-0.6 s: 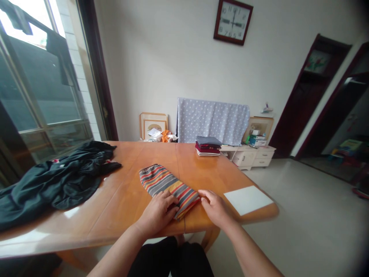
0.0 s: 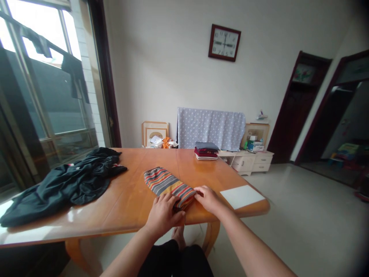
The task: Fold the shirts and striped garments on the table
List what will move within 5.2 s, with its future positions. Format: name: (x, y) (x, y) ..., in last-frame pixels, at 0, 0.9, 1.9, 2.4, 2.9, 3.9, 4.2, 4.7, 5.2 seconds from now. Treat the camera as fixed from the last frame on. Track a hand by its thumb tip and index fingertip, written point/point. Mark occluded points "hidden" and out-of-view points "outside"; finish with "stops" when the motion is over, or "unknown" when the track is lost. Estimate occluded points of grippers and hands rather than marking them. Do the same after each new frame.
multicolored striped garment: (170, 187) (166, 192) (164, 189) (165, 189) (165, 186) (160, 180) (163, 177) (164, 176) (167, 176)
left hand: (182, 213)/(181, 200) (150, 220)/(157, 210) (160, 223)/(163, 216) (162, 216)/(165, 213) (164, 215)/(167, 205) (154, 176)/(161, 185) (149, 165)/(162, 175) (155, 170)/(155, 174) (160, 175)/(163, 169)
right hand: (197, 195)/(194, 191) (190, 209)/(185, 208) (179, 213)/(176, 213) (180, 211)/(177, 210) (178, 205)/(178, 208) (171, 188)/(165, 189) (167, 169)/(165, 170) stops

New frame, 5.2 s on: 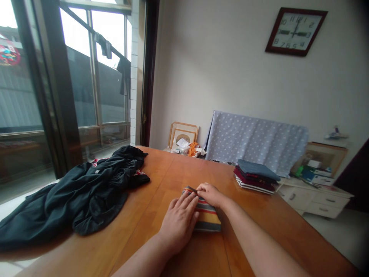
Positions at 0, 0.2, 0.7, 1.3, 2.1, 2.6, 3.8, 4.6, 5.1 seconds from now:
multicolored striped garment: (203, 211) (202, 211) (203, 219) (211, 222) (213, 220) (213, 221) (204, 219) stops
left hand: (197, 215)/(200, 201) (198, 218)/(199, 204) (194, 210)/(197, 200) (203, 218)/(204, 204) (205, 220)/(205, 203) (206, 222)/(207, 204) (198, 242)/(193, 211) (191, 239)/(193, 211) (191, 242)/(196, 215)
right hand: (199, 194)/(197, 194) (198, 196)/(196, 191) (217, 213)/(222, 217) (227, 206)/(232, 227) (228, 216)/(231, 225) unknown

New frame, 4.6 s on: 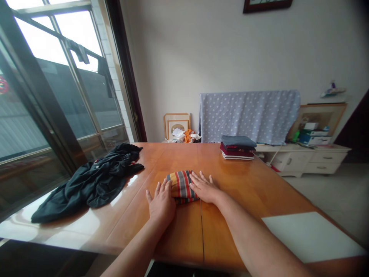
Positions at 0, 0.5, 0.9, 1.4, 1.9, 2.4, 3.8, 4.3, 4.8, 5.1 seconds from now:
multicolored striped garment: (182, 187) (182, 186) (185, 187) (189, 187) (182, 186) (187, 185) (182, 185) (183, 186) (182, 187) (190, 182)
left hand: (171, 199)/(173, 182) (171, 200)/(176, 184) (180, 181)/(181, 173) (187, 186)/(188, 176) (186, 189)/(189, 178) (187, 186)/(186, 174) (168, 168)/(170, 167) (162, 167)/(162, 170) (168, 169)/(168, 173) (168, 167)/(170, 171)
right hand: (190, 184)/(190, 174) (189, 185)/(189, 175) (189, 185)/(188, 175) (191, 185)/(189, 174) (182, 178)/(182, 169) unknown

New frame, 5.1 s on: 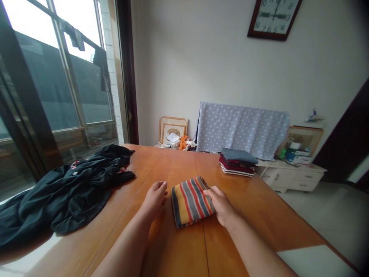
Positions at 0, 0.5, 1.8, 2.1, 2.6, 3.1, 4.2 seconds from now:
multicolored striped garment: (192, 202) (193, 202) (183, 215) (182, 216) (184, 217) (186, 218) (204, 226)
left hand: (168, 182)/(168, 185) (170, 183)/(170, 187) (169, 178)/(171, 187) (174, 183)/(173, 192) (186, 200)/(183, 203) (192, 200)/(195, 207) (173, 206)/(173, 198)
right hand: (206, 191)/(208, 194) (211, 186)/(214, 195) (208, 191)/(201, 193) (209, 187)/(208, 191) (203, 189)/(201, 196) (192, 195)/(192, 198) (243, 221)/(244, 205)

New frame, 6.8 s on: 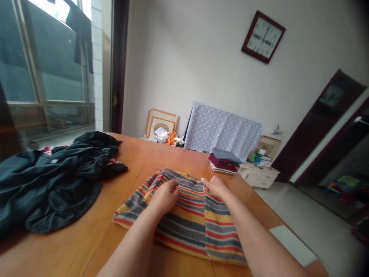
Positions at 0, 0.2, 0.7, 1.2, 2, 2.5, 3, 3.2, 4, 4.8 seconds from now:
multicolored striped garment: (184, 215) (185, 213) (185, 216) (185, 205) (184, 212) (185, 208) (179, 212) (179, 212) (183, 215) (216, 217)
left hand: (179, 188)/(180, 190) (184, 194)/(184, 194) (203, 206)/(202, 203) (207, 221)/(207, 203) (197, 213)/(198, 208) (196, 226)/(198, 221) (155, 178)/(150, 179) (154, 183)/(146, 185) (165, 192)/(161, 187) (223, 215)/(219, 201)
right hand: (202, 180)/(208, 184) (202, 190)/(208, 188) (219, 188)/(220, 188) (205, 183)/(204, 183) (191, 197)/(193, 187) (207, 194)/(209, 187) (192, 194)/(191, 192) (183, 182)/(184, 187) (162, 180)/(164, 180) (220, 187)/(218, 184)

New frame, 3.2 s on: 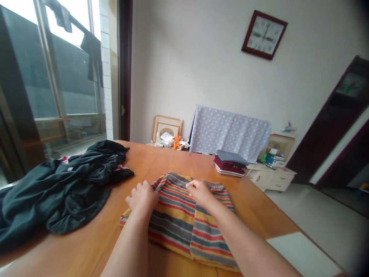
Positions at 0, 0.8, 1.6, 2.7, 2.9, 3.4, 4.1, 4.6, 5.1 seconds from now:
multicolored striped garment: (183, 215) (187, 219) (220, 221) (223, 221) (220, 220) (226, 221) (225, 215) stops
left hand: (158, 187)/(151, 189) (169, 196)/(165, 191) (224, 219)/(221, 204) (218, 229)/(219, 225) (221, 229)/(219, 226) (236, 244)/(230, 226) (224, 235)/(229, 233) (228, 234)/(231, 237) (232, 227)/(230, 233)
right hand: (186, 185)/(188, 191) (166, 184)/(168, 184) (224, 190)/(222, 187) (245, 209)/(244, 213) (246, 225)/(252, 239) (252, 234)/(253, 238) (254, 234)/(257, 245) (240, 225)/(237, 230) (238, 233)/(235, 228)

